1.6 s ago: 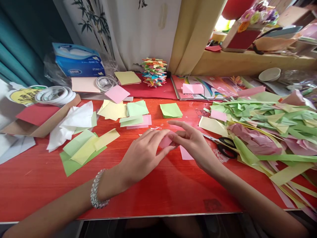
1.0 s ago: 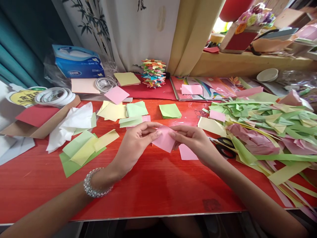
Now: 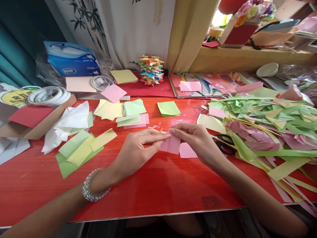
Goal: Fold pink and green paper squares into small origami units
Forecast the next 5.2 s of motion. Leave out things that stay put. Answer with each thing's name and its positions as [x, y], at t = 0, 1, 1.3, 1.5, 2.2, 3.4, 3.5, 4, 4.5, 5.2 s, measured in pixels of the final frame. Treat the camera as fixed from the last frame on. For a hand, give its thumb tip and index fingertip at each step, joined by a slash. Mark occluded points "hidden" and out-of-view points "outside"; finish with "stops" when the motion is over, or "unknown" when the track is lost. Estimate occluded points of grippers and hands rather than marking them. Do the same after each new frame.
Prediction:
pink paper square: [171, 143] [167, 149] [167, 149] [167, 147] [163, 140] [165, 146] [165, 146] [162, 149] [168, 141] [166, 141]
left hand: [163, 140]/[172, 135] [164, 139]/[165, 146] [165, 140]/[167, 146] [167, 140]/[167, 145] [162, 132]/[163, 139] [166, 137]/[163, 144] [165, 136]/[164, 144] [164, 134]/[162, 141] [165, 136]/[165, 137] [165, 133]/[164, 136]
right hand: [171, 129]/[169, 137] [167, 135]/[165, 139] [167, 135]/[167, 140] [168, 135]/[167, 138] [173, 135]/[162, 129] [164, 140]/[164, 142] [164, 141]/[165, 144] [163, 142]/[169, 146] [170, 132]/[167, 129] [169, 133]/[166, 133]

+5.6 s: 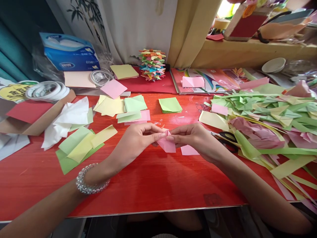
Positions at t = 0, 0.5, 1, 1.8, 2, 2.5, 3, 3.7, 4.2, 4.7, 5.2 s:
pink paper square: [167, 141] [167, 145] [165, 147] [166, 148] [166, 148] [169, 148] [168, 154] [168, 156] [173, 141] [171, 139] [170, 141]
left hand: [168, 133]/[168, 137] [169, 135]/[168, 138] [165, 137]/[165, 142] [167, 136]/[165, 142] [167, 137]/[165, 142] [168, 140]/[165, 145] [166, 147]/[163, 152] [167, 143]/[163, 149] [167, 142]/[163, 149] [167, 140]/[162, 148] [166, 142]/[159, 151]
right hand: [169, 139]/[163, 137] [167, 142]/[167, 145] [167, 143]/[163, 145] [166, 144]/[166, 147] [165, 144]/[166, 147] [168, 144]/[167, 147] [168, 150]/[165, 153] [165, 152]/[170, 156] [169, 131]/[168, 135] [174, 127]/[163, 128] [168, 135]/[168, 142]

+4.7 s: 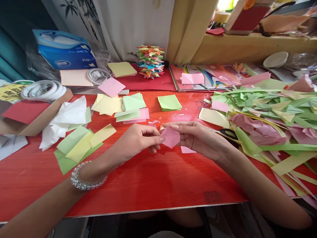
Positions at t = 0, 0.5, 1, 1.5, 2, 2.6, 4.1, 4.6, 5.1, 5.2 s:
pink paper square: [170, 137] [169, 139] [167, 142] [165, 132] [164, 131] [166, 132] [159, 136] [158, 138] [161, 135] [162, 134]
left hand: [166, 138]/[161, 147] [165, 140]/[158, 149] [168, 135]/[166, 138] [163, 127]/[162, 127] [165, 128]/[164, 129] [165, 131]/[167, 127] [163, 131]/[164, 133] [164, 130]/[158, 137] [166, 136]/[159, 141] [167, 135]/[162, 139]
right hand: [173, 125]/[162, 126] [167, 133]/[167, 140] [163, 138]/[167, 144] [168, 129]/[164, 135] [168, 133]/[164, 131] [169, 129]/[164, 130] [167, 129]/[168, 134] [165, 134]/[165, 136] stops

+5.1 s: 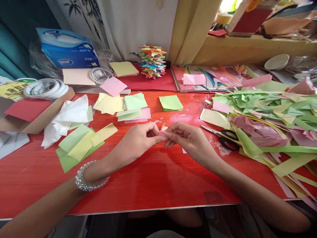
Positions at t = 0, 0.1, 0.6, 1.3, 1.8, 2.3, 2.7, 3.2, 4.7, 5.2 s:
pink paper square: [163, 135] [164, 134] [164, 134] [168, 126] [167, 132] [167, 132] [167, 129] [167, 130] [163, 133] [163, 133]
left hand: [168, 136]/[161, 140] [169, 135]/[164, 139] [167, 132]/[160, 138] [163, 129]/[170, 122] [169, 132]/[168, 131] [166, 130]/[168, 129] [162, 130]/[168, 130] [166, 131]/[167, 130] [165, 128]/[164, 133] [164, 130]/[161, 140]
right hand: [167, 135]/[167, 138] [167, 135]/[166, 138] [169, 129]/[168, 134] [175, 125]/[171, 119] [173, 129]/[171, 127] [173, 128]/[170, 130] [172, 127]/[171, 126] [171, 129]/[168, 130] [166, 135]/[162, 141] [161, 140]/[158, 142]

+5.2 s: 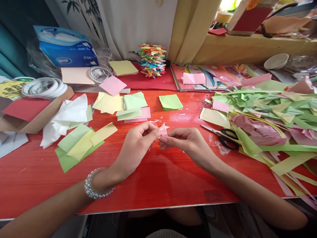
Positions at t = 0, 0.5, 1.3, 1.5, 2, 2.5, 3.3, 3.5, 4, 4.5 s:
pink paper square: [163, 132] [165, 134] [163, 129] [163, 130] [162, 133] [164, 137] [160, 149] [159, 151] [157, 148] [157, 148]
pink paper square: [184, 151] [184, 151] [184, 151] [184, 151] [184, 151] [187, 148] [190, 144] [184, 145] [168, 128] [170, 127]
left hand: [164, 129]/[161, 139] [165, 137]/[176, 126] [165, 131]/[169, 126] [166, 130]/[169, 130] [166, 129]/[165, 134] [166, 134]/[164, 138] [160, 140]/[166, 147] [163, 141]/[167, 143] [161, 126]/[163, 122] [156, 129]/[169, 125]
right hand: [162, 140]/[158, 141] [167, 134]/[160, 134] [170, 133]/[165, 123] [167, 135]/[161, 133] [164, 135]/[158, 136] [163, 140]/[162, 145] [184, 139]/[188, 131] [180, 140]/[186, 140] [171, 130]/[167, 129] [177, 122]/[169, 120]

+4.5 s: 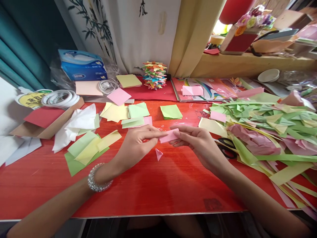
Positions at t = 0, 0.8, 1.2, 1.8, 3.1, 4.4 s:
pink paper square: [169, 136] [167, 143] [165, 144] [167, 142] [166, 146] [173, 148]
left hand: [157, 137]/[169, 134] [167, 135]/[166, 134] [165, 136]/[166, 138] [168, 138]/[166, 144] [169, 148]/[172, 137] [163, 143]/[173, 140]
right hand: [176, 131]/[169, 129] [172, 138]/[167, 142] [167, 143]/[163, 147] [170, 139]/[168, 147] [171, 138]/[168, 125] [175, 134]/[172, 142]

